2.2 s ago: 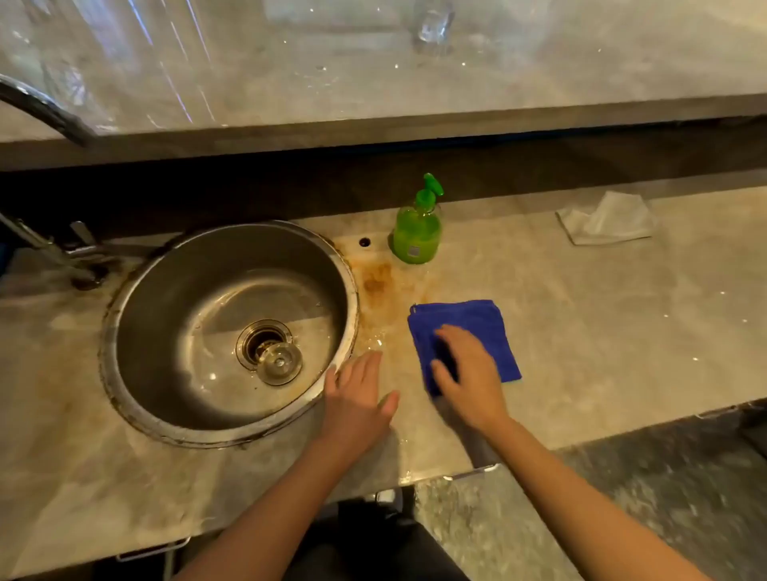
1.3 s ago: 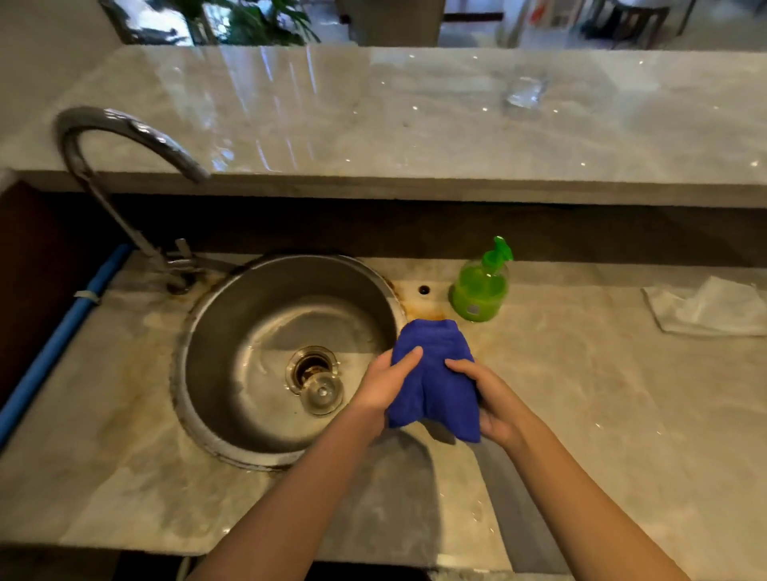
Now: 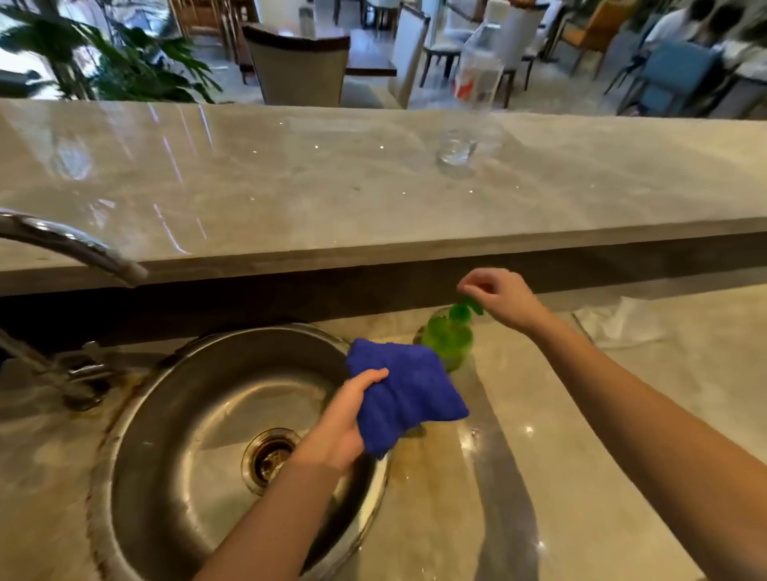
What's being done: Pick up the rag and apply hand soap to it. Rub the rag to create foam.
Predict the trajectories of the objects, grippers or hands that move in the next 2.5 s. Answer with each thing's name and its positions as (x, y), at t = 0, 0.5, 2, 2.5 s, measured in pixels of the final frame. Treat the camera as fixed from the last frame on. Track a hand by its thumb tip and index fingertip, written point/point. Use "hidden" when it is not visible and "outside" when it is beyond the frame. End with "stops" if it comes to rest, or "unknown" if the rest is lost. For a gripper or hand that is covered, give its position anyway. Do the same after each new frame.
blue rag: (403, 391) (483, 356) (229, 390) (159, 394)
left hand: (394, 375)/(406, 374) (486, 346)/(474, 341) (231, 382)/(259, 363) (168, 389)/(212, 372)
right hand: (462, 288)/(456, 292) (443, 280)/(446, 302) (235, 352)/(248, 374) (139, 415)/(164, 432)

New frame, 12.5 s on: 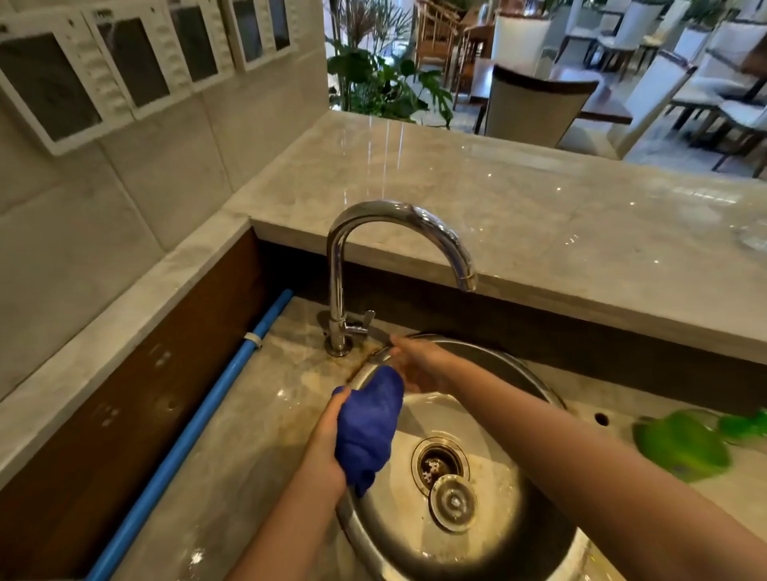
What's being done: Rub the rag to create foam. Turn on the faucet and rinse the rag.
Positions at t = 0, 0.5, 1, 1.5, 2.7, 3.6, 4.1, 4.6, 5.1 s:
blue rag: (369, 426) (387, 407) (399, 410) (433, 388) (450, 367) (446, 369) (454, 358) (463, 334) (442, 362)
left hand: (354, 391)/(366, 402) (378, 379)/(381, 399) (392, 376)/(402, 384) (434, 354)/(440, 371) (427, 338)/(436, 342) (440, 337)/(433, 336) (463, 322)/(439, 321) (467, 298)/(476, 311) (433, 306)/(444, 327)
right hand: (390, 339)/(382, 359) (370, 313)/(359, 322) (366, 320)/(356, 323) (458, 347)/(448, 363) (476, 313)/(468, 328) (437, 353)/(445, 339) (472, 341)/(449, 355) (460, 321)/(448, 323) (455, 346)/(444, 351)

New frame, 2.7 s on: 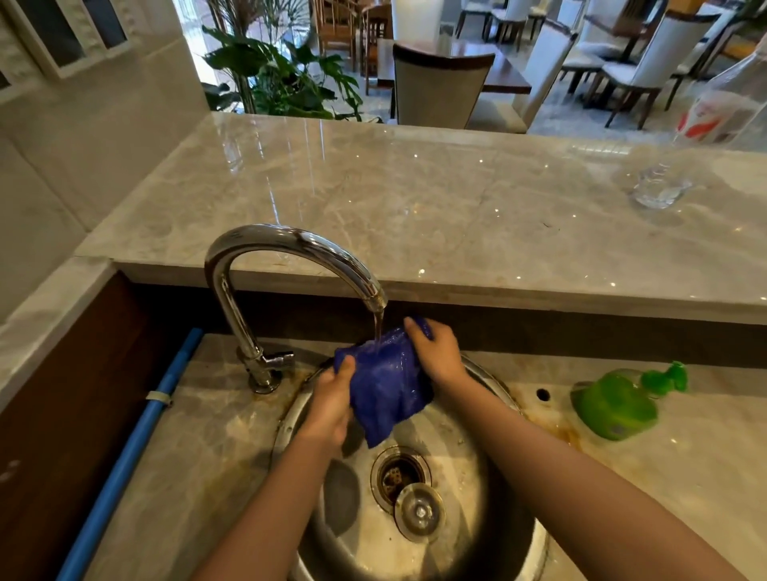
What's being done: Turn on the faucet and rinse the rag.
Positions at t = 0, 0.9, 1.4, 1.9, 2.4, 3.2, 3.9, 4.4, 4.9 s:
blue rag: (385, 383) (383, 384) (388, 372) (392, 346) (375, 380) (369, 385) (386, 369) (374, 395) (368, 363)
left hand: (355, 358)/(366, 358) (370, 352)/(364, 350) (390, 333)/(367, 334) (387, 309)/(397, 322) (355, 322)/(370, 343) (371, 374)/(363, 358) (358, 360)/(374, 358) (368, 374)/(380, 375) (368, 358)/(382, 369)
right hand: (403, 319)/(397, 336) (368, 371)/(377, 352) (402, 350)/(384, 368) (388, 331)/(376, 335) (388, 357)/(376, 366) (383, 359)/(377, 385) (383, 363)/(369, 350) (389, 357)/(391, 351) (366, 354)/(366, 358)

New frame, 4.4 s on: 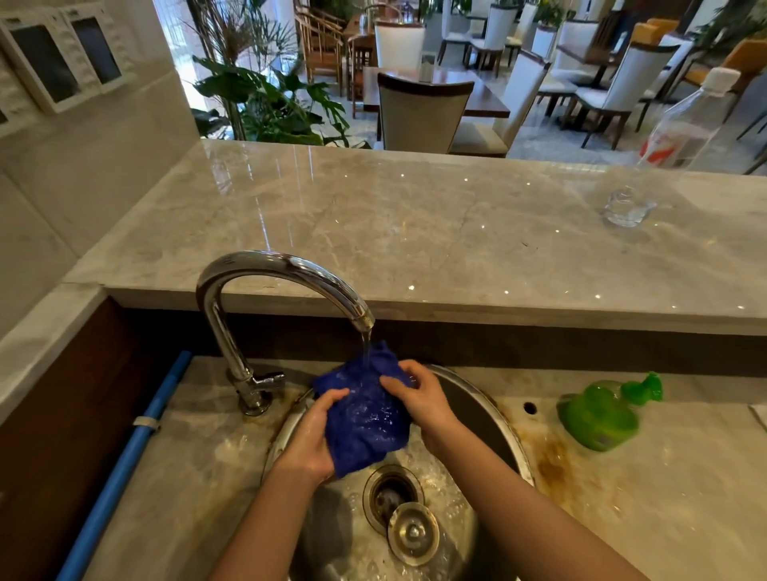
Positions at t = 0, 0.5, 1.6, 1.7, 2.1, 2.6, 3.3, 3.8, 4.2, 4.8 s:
blue rag: (364, 413) (358, 381) (370, 420) (373, 416) (369, 415) (384, 430) (380, 425) (367, 408) (378, 395) (367, 412)
left hand: (357, 392)/(370, 393) (358, 377)/(371, 387) (368, 376)/(376, 381) (361, 378)/(370, 380) (338, 415)/(342, 404) (376, 391)/(367, 385) (356, 344)/(370, 352) (345, 368)/(354, 367) (364, 392)/(369, 389) (335, 406)/(333, 399)
right hand: (378, 375)/(379, 369) (355, 372)/(355, 377) (366, 353)/(359, 376) (371, 354)/(361, 369) (386, 376)/(380, 370) (376, 374)/(382, 376) (367, 341)/(364, 358) (365, 392)/(361, 375) (393, 357)/(378, 357) (396, 353)/(386, 355)

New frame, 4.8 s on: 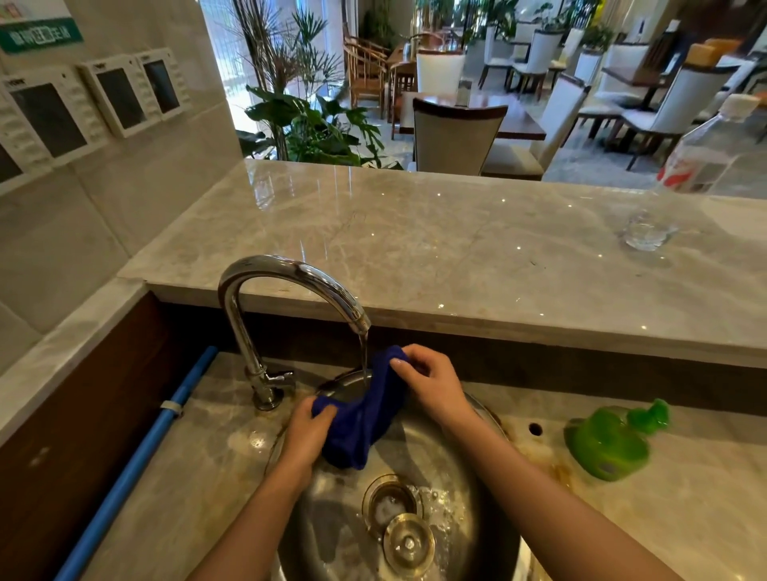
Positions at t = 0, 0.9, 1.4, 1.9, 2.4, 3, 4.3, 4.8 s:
blue rag: (363, 414) (363, 394) (378, 412) (370, 391) (356, 413) (381, 387) (354, 400) (359, 418)
left hand: (335, 407)/(335, 401) (361, 350)/(368, 359) (335, 352)/(343, 353) (357, 360)/(361, 352) (347, 398)/(367, 402) (372, 337)/(376, 338) (328, 371)/(336, 377) (363, 401)/(373, 398)
right hand: (392, 360)/(383, 360) (389, 350)/(380, 357) (389, 337)/(380, 348) (394, 383)/(390, 347) (356, 422)/(342, 375) (398, 356)/(370, 373) (363, 394)/(367, 375) (365, 383)/(353, 379)

